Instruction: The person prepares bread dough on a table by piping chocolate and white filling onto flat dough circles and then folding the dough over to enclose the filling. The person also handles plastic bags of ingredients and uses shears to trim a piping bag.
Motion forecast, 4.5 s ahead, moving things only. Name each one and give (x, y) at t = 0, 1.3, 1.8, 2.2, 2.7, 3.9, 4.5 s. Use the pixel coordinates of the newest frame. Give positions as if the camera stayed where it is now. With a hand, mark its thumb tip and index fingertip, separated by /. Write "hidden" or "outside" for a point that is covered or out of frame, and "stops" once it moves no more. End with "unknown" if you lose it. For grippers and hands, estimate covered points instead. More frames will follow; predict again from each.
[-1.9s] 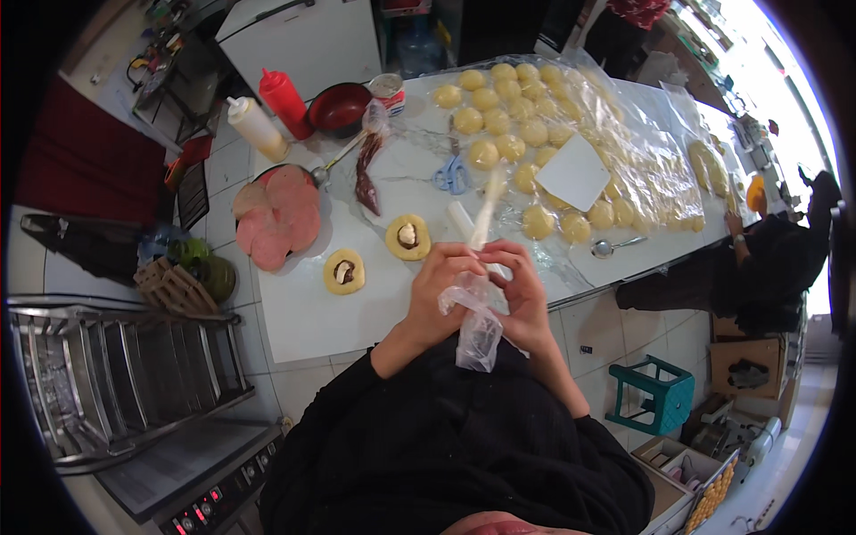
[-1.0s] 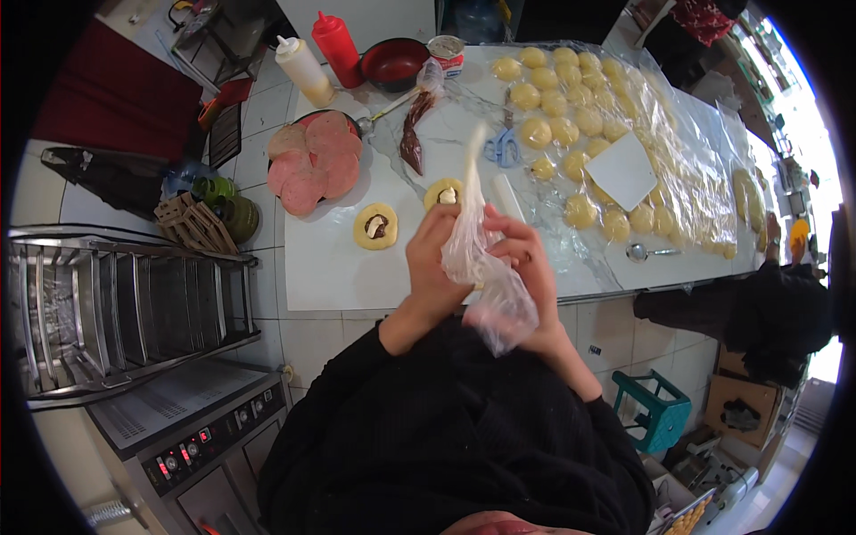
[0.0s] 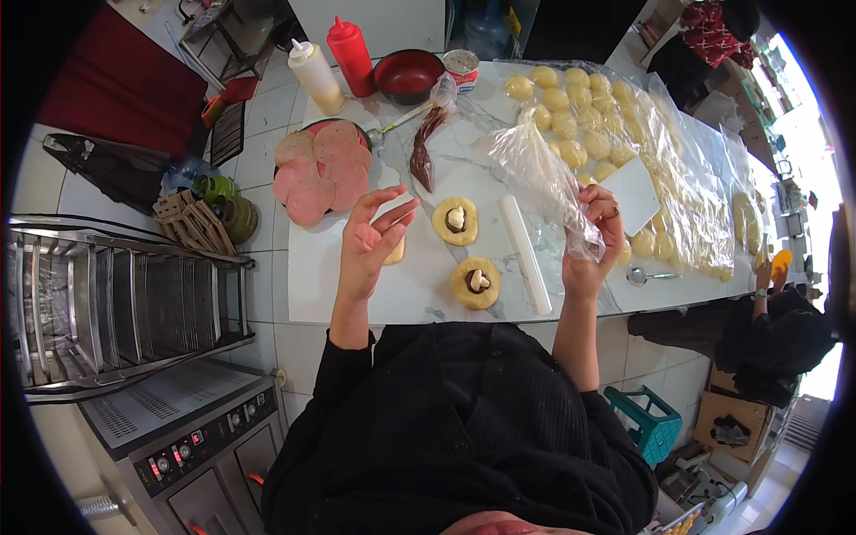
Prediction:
clear piping bag of white cream: (542, 181) (316, 428) (300, 424) (316, 418) (434, 390) (570, 477) (631, 431)
left hand: (403, 228)/(395, 194) (283, 451)/(276, 438) (269, 446)/(267, 435) (277, 423)/(275, 411) (415, 361)/(417, 361) (585, 449)/(582, 464) (625, 432)/(644, 413)
right hand: (564, 221)/(585, 218) (478, 261)/(474, 257) (478, 261)/(477, 259) (493, 255)/(493, 251) (461, 381)/(460, 363) (596, 475)/(591, 470) (648, 423)/(646, 413)

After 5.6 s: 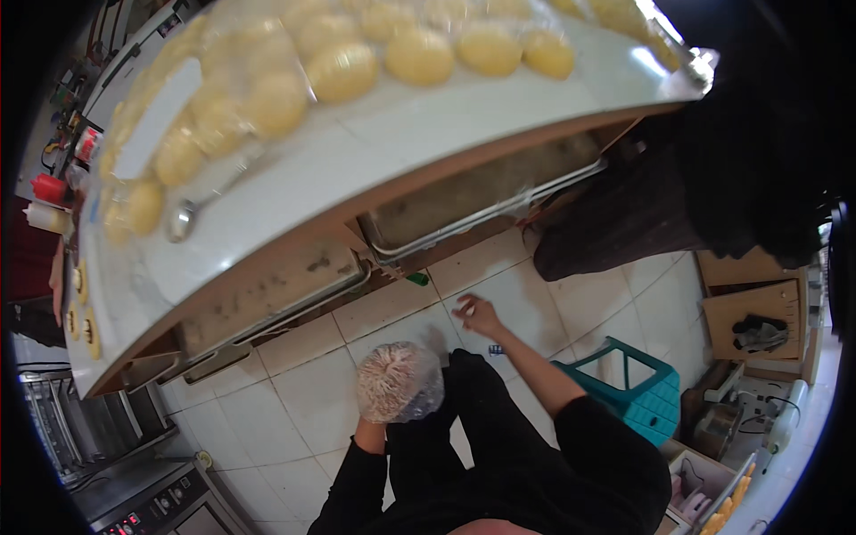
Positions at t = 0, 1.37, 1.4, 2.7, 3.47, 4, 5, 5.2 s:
clear piping bag of white cream: (399, 381) (368, 339) (368, 338) (370, 343) (372, 335) (384, 333) (384, 339) (380, 344)
yellow bag with red logos: hidden (459, 233) (459, 232) (465, 296) (465, 306) (457, 306) stops
left hand: (401, 373)/(405, 359) (379, 334)/(378, 321) (379, 333)/(376, 320) (377, 338)/(372, 327) (379, 330)/(374, 321) (393, 332)/(390, 319) (394, 340)/(391, 327) (392, 339)/(389, 328)
right hand: (451, 314)/(460, 301) (477, 227)/(445, 216) (476, 227)/(444, 218) (481, 305)/(470, 272) (474, 314)/(469, 299) (460, 317)/(458, 293) (455, 308)/(452, 289) (454, 313)/(449, 293)

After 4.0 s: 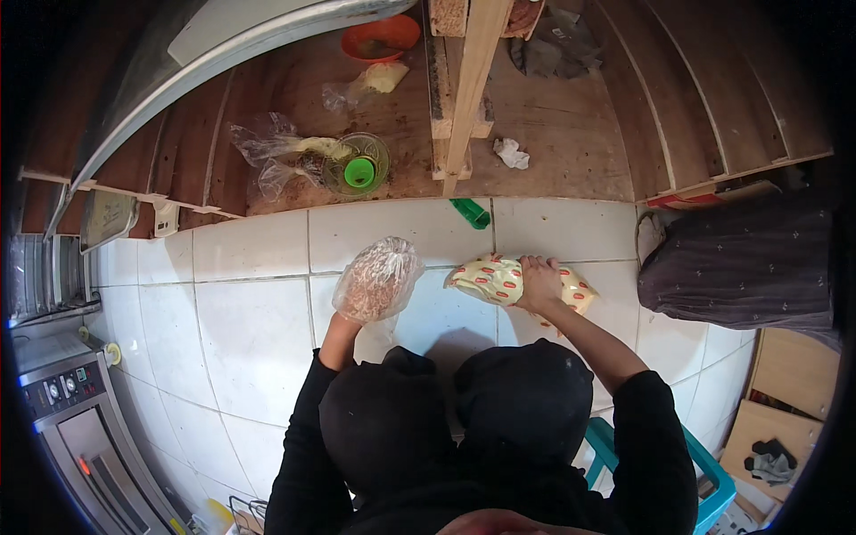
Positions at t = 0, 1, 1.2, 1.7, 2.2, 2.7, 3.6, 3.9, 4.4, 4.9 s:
clear piping bag of white cream: (379, 280) (375, 291) (364, 296) (382, 298) (417, 299) (421, 300) (432, 292) (431, 294) (446, 313) (448, 317)
yellow bag with red logos: (519, 284) (526, 279) (518, 286) (510, 287) (516, 298) (518, 296) (529, 297) (532, 296) (535, 302) (540, 306)
left hand: (396, 285)/(400, 259) (391, 299)/(396, 274) (389, 296)/(391, 275) (404, 292)/(403, 286) (442, 308)/(439, 284) (449, 310)/(437, 273) (464, 296)/(462, 285) (463, 297)/(457, 294) (459, 307)/(451, 302) (467, 307)/(458, 301)
right hand: (510, 303)/(523, 264) (507, 285)/(514, 253) (502, 292)/(507, 258) (492, 293)/(490, 265) (484, 304)/(487, 283) (473, 302)/(462, 269) (467, 303)/(476, 298) (468, 299)/(476, 295) (466, 305)/(469, 295) (474, 301)/(476, 291)

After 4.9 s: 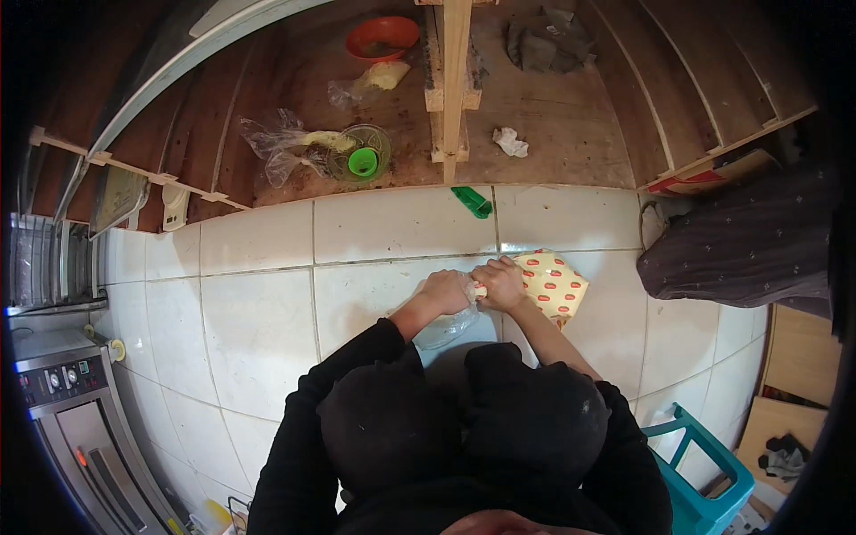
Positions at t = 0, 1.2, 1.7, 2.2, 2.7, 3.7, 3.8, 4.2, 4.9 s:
clear piping bag of white cream: (452, 308) (213, 323) (59, 399) hidden hidden hidden hidden hidden hidden
yellow bag with red logos: (543, 286) (561, 121) (582, 61) (582, 61) (582, 61) hidden hidden hidden hidden
left hand: (471, 297)/(462, 292) (182, 330)/(186, 299) (44, 385)/(51, 334) unknown
right hand: (478, 292)/(480, 282) (550, 132)/(555, 121) (52, 293)/(111, 368) unknown

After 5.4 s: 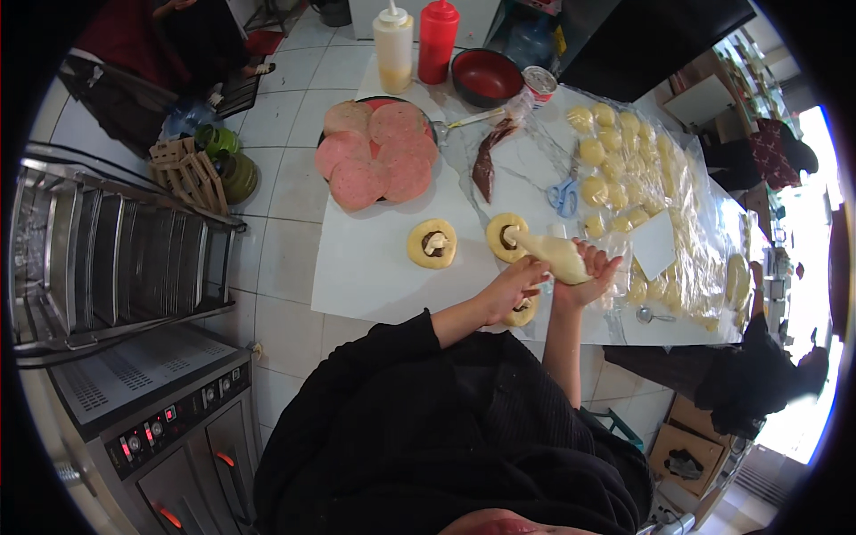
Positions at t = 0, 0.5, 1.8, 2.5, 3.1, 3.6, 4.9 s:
clear piping bag of white cream: (562, 259) (588, 307) (586, 319) (562, 248) (572, 240) (562, 182) (545, 164)
left hand: (538, 261)/(546, 257) (511, 267)/(515, 260) (459, 222)/(468, 209) (372, 218)/(376, 208) (363, 213)/(369, 204) (410, 261)/(413, 218) (411, 259)/(411, 245)
right hand: (625, 261)/(595, 277) (645, 308)/(620, 321) (641, 326)/(614, 331) (622, 236)/(596, 253) (633, 235)/(605, 250) (549, 159)/(573, 140) (463, 230)/(457, 230)

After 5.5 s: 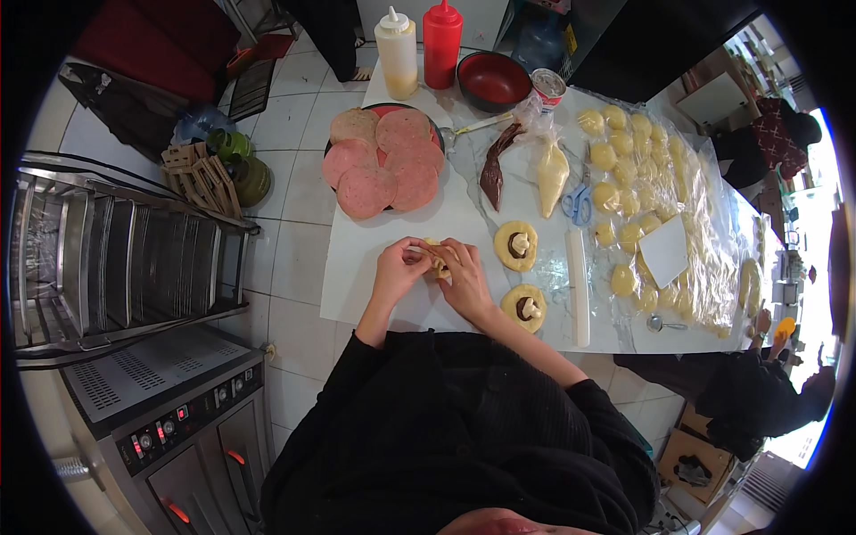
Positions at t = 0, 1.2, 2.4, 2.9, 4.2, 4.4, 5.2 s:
dough circle with filling: (437, 262) (445, 257) (446, 257) (438, 250) (457, 265) stops
left hand: (428, 261)/(426, 248) (439, 266)/(442, 245) (436, 265)/(427, 242) (424, 253)/(438, 239) (458, 283)/(448, 248) (462, 289)/(449, 249) (440, 267)/(453, 245)
right hand: (446, 278)/(436, 252) (459, 268)/(449, 249) (457, 261)/(454, 253) (458, 259)/(455, 245) (476, 265)/(479, 254) (476, 270)/(478, 259) (476, 274)/(474, 262)

